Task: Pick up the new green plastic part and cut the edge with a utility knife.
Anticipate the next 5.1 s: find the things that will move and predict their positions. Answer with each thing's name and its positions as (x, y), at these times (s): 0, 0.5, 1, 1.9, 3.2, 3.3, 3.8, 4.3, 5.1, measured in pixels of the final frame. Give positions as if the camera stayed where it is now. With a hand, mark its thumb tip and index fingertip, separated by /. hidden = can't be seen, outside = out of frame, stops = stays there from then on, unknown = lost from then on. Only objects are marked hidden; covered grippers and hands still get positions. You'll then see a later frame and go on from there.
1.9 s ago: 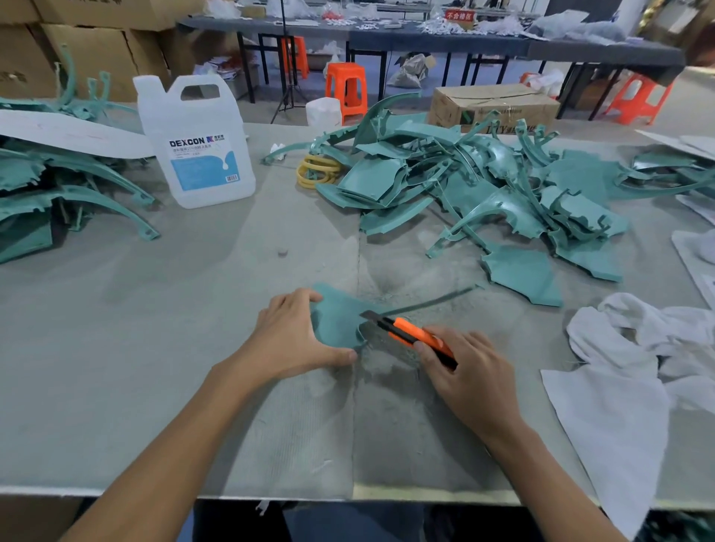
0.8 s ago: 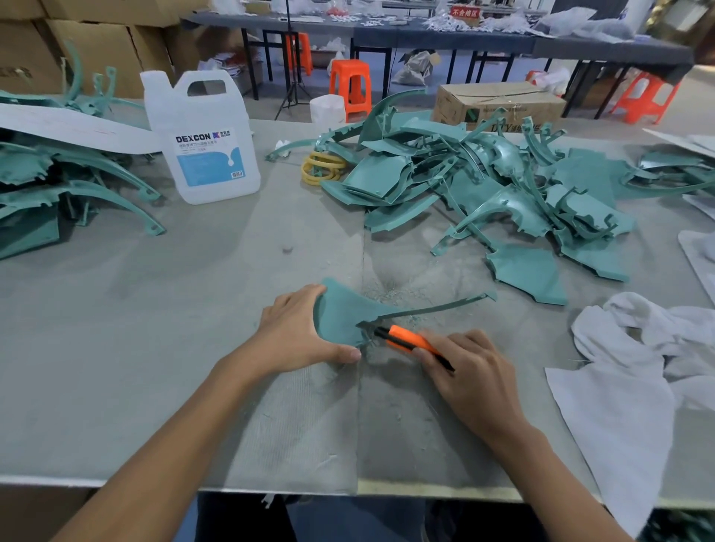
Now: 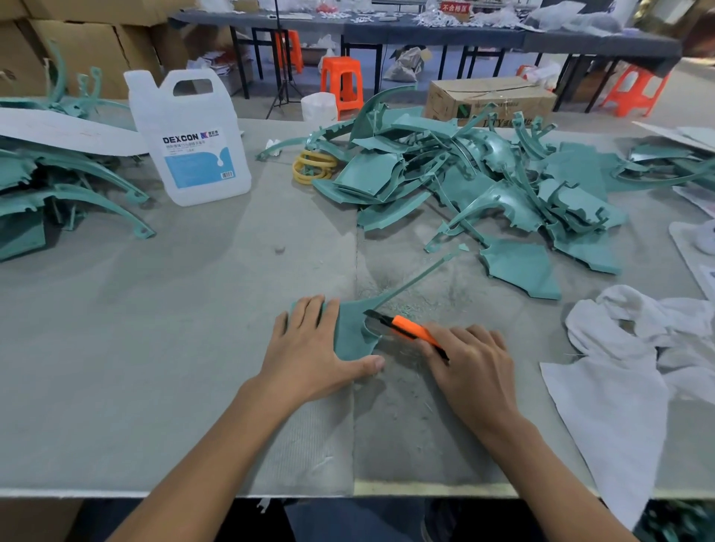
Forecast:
green plastic part with long curved arm: (349, 327) (348, 330) (352, 331) (366, 327) (350, 334) (341, 330) (295, 374) (333, 400) (275, 251)
orange and black utility knife: (414, 332) (417, 328) (415, 332) (421, 331) (498, 284) (488, 293) (452, 307) (403, 279) (398, 318)
left hand: (381, 357)/(335, 294) (387, 360)/(329, 303) (390, 363)/(343, 319) (404, 363)/(342, 316) (391, 366)/(336, 328) (379, 362)/(331, 315) (335, 417)/(288, 334) (363, 449)/(339, 359) (331, 315)/(339, 310)
right hand: (425, 342)/(427, 333) (427, 337)/(434, 331) (421, 345)/(426, 333) (418, 332)/(433, 337) (498, 289)/(504, 295) (489, 300)/(495, 304) (435, 318)/(446, 326) (384, 307)/(397, 303) (367, 306)/(372, 311)

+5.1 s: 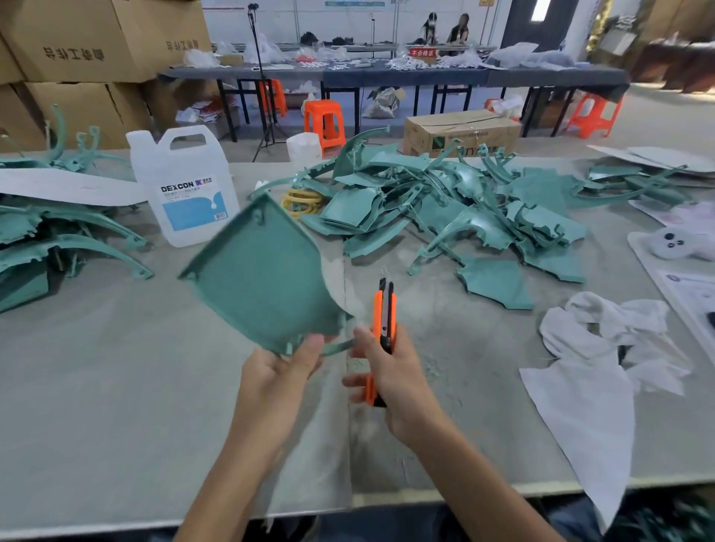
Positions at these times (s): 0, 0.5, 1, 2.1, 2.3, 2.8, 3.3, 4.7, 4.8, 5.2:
green plastic part with long curved arm: (268, 282) (278, 250) (279, 249) (276, 260) (277, 264) (257, 272) (229, 318) (195, 264) (178, 281) (238, 363)
orange and black utility knife: (383, 335) (365, 370) (340, 389) (334, 394) (331, 390) (326, 385) (313, 384) (349, 360) (381, 351) (408, 350)
left hand: (320, 334)/(328, 330) (285, 296)/(278, 319) (284, 296)/(282, 313) (284, 313)/(276, 339) (282, 316)/(276, 342) (267, 323)/(262, 351) (255, 371)/(256, 396) (243, 322)/(248, 333) (229, 312)/(244, 310) (286, 335)/(308, 336)
right hand: (354, 327)/(359, 331) (361, 382)/(353, 344) (336, 393)/(329, 362) (333, 398)/(324, 386) (331, 394)/(323, 392) (331, 391)/(323, 385) (317, 393)/(315, 372) (329, 375)/(343, 367) (343, 364)/(369, 371) (369, 341)/(365, 337)

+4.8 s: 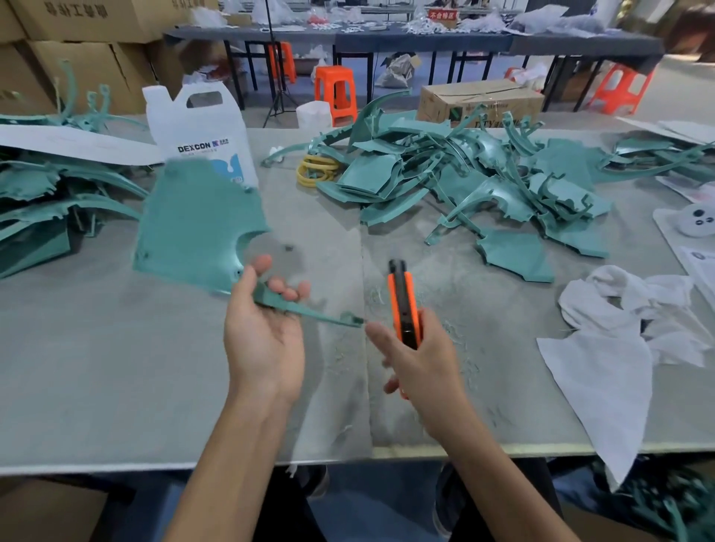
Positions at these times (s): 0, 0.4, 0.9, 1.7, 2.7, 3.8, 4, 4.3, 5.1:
green plastic part with long curved arm: (207, 235) (265, 319) (327, 313) (322, 297) (319, 288) (313, 297) (316, 291) (314, 290) (317, 299)
orange and black utility knife: (404, 313) (432, 312) (479, 323) (384, 335) (413, 255) (366, 307) (379, 269) (430, 272) (375, 272)
left hand: (256, 269)/(271, 266) (311, 293)/(332, 296) (308, 392)/(259, 351) (290, 327)/(298, 284) (294, 318)/(298, 281) (296, 322)/(299, 283) (293, 322)/(296, 282) (297, 318)/(295, 281) (298, 321)/(300, 285)
right hand: (367, 323)/(391, 332) (394, 302)/(388, 299) (454, 293)/(458, 300) (390, 348)/(390, 338) (412, 257)/(421, 274) (365, 314)/(372, 325) (380, 273)/(389, 290) (424, 262)/(441, 280) (379, 270)/(400, 275)

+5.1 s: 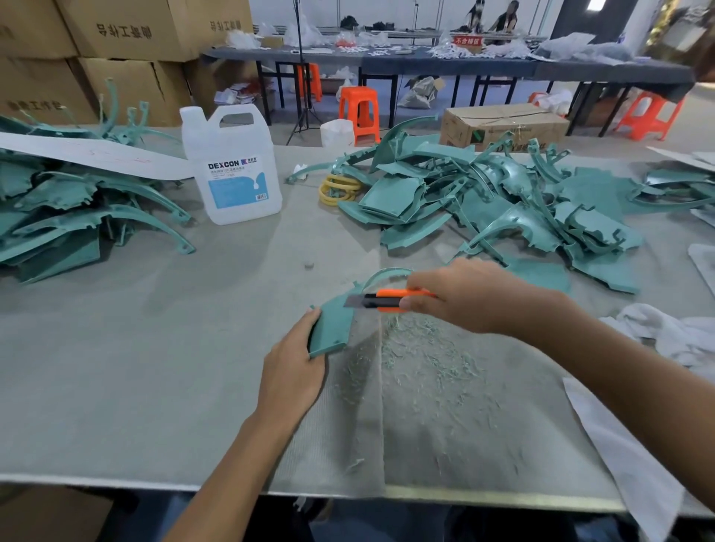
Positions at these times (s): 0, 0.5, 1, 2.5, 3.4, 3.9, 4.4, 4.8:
green plastic part with long curved arm: (334, 322) (332, 314) (318, 309) (358, 310) (346, 333) (354, 342) stops
orange and black utility knife: (395, 300) (451, 280) (446, 302) (422, 318) (370, 373) (441, 397) (432, 406) (434, 414)
left hand: (314, 343)/(318, 306) (313, 337)/(315, 304) (314, 326)/(311, 295) (380, 360)/(339, 287) (347, 250)/(335, 295) (347, 275)/(332, 308) (338, 287)/(342, 308) (337, 287)/(343, 308)
right hand: (401, 298)/(421, 303) (445, 272)/(459, 295) (443, 286)/(457, 305) (376, 327)/(401, 321) (353, 334)/(343, 355) (427, 377)/(413, 373) (416, 369)/(408, 338) (419, 375)/(408, 344)

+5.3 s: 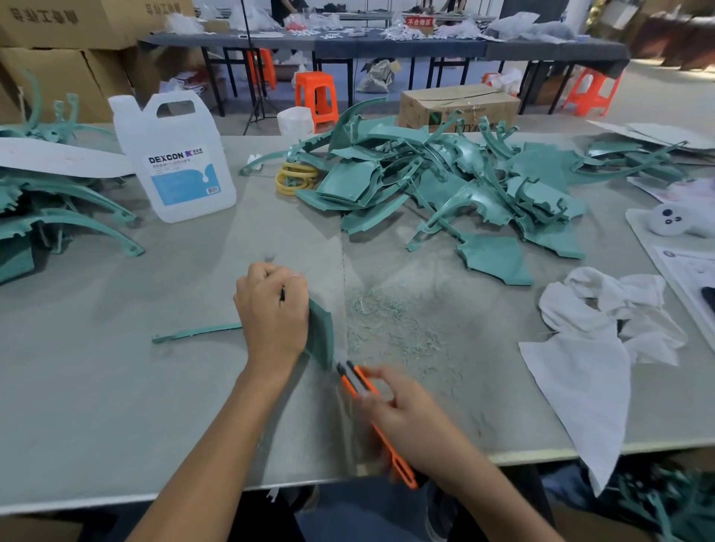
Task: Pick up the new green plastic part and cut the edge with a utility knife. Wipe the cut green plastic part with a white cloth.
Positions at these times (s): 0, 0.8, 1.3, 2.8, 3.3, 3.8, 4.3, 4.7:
green plastic part with long curved arm: (317, 332) (317, 330) (316, 332) (309, 341) (344, 343) (344, 351) (322, 348) (322, 348)
orange and black utility knife: (373, 413) (373, 393) (368, 414) (379, 327) (419, 324) (460, 346) stops
white cloth: (592, 344) (592, 344) (592, 344) (592, 344) (592, 344) (602, 344) (548, 311) (501, 343)
left hand: (290, 280)/(302, 304) (291, 279)/(300, 303) (289, 282)/(298, 306) (280, 278)/(279, 302) (335, 290)/(330, 292) (335, 301)/(330, 306) (477, 372)/(460, 299) (441, 327)/(454, 314)
right hand: (361, 390)/(350, 371) (363, 358)/(356, 326) (359, 389)/(350, 372) (384, 337)/(388, 340) (428, 328)/(429, 314) (574, 398)/(599, 363) (527, 341)/(506, 315) (478, 386)/(495, 323)

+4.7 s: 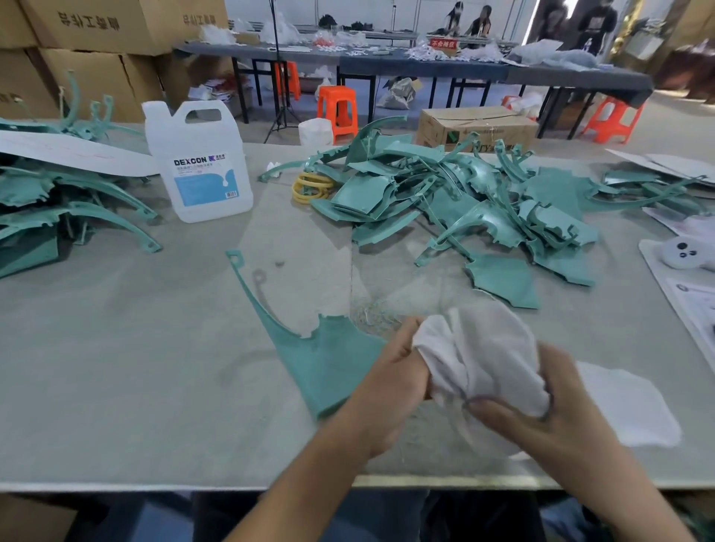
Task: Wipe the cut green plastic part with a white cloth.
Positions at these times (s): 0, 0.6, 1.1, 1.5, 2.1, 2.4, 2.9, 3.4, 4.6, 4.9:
green plastic part with long curved arm: (331, 358) (331, 358) (331, 358) (315, 354) (329, 366) (334, 361) (324, 343) (312, 331) (284, 394) (320, 449)
white cloth: (497, 363) (487, 289) (374, 348) (341, 359) (330, 310) (371, 285) (369, 281) (348, 294) (338, 397) (346, 326)
left hand: (442, 344)/(456, 332) (422, 383)/(435, 373) (356, 386)/(367, 358) (286, 311)/(280, 327) (308, 325)/(338, 321) (296, 320)/(314, 303) (286, 308)/(305, 288) (270, 297)/(292, 280) (259, 317)/(279, 322) (312, 347)/(323, 362)
right hand: (474, 405)/(494, 344) (481, 320)/(476, 307) (394, 367)/(390, 355) (368, 374)/(359, 369) (346, 313)/(347, 314) (384, 281)/(383, 281) (386, 279)/(384, 262) (351, 310)/(345, 289) (337, 412)/(336, 393) (341, 338)/(351, 311)

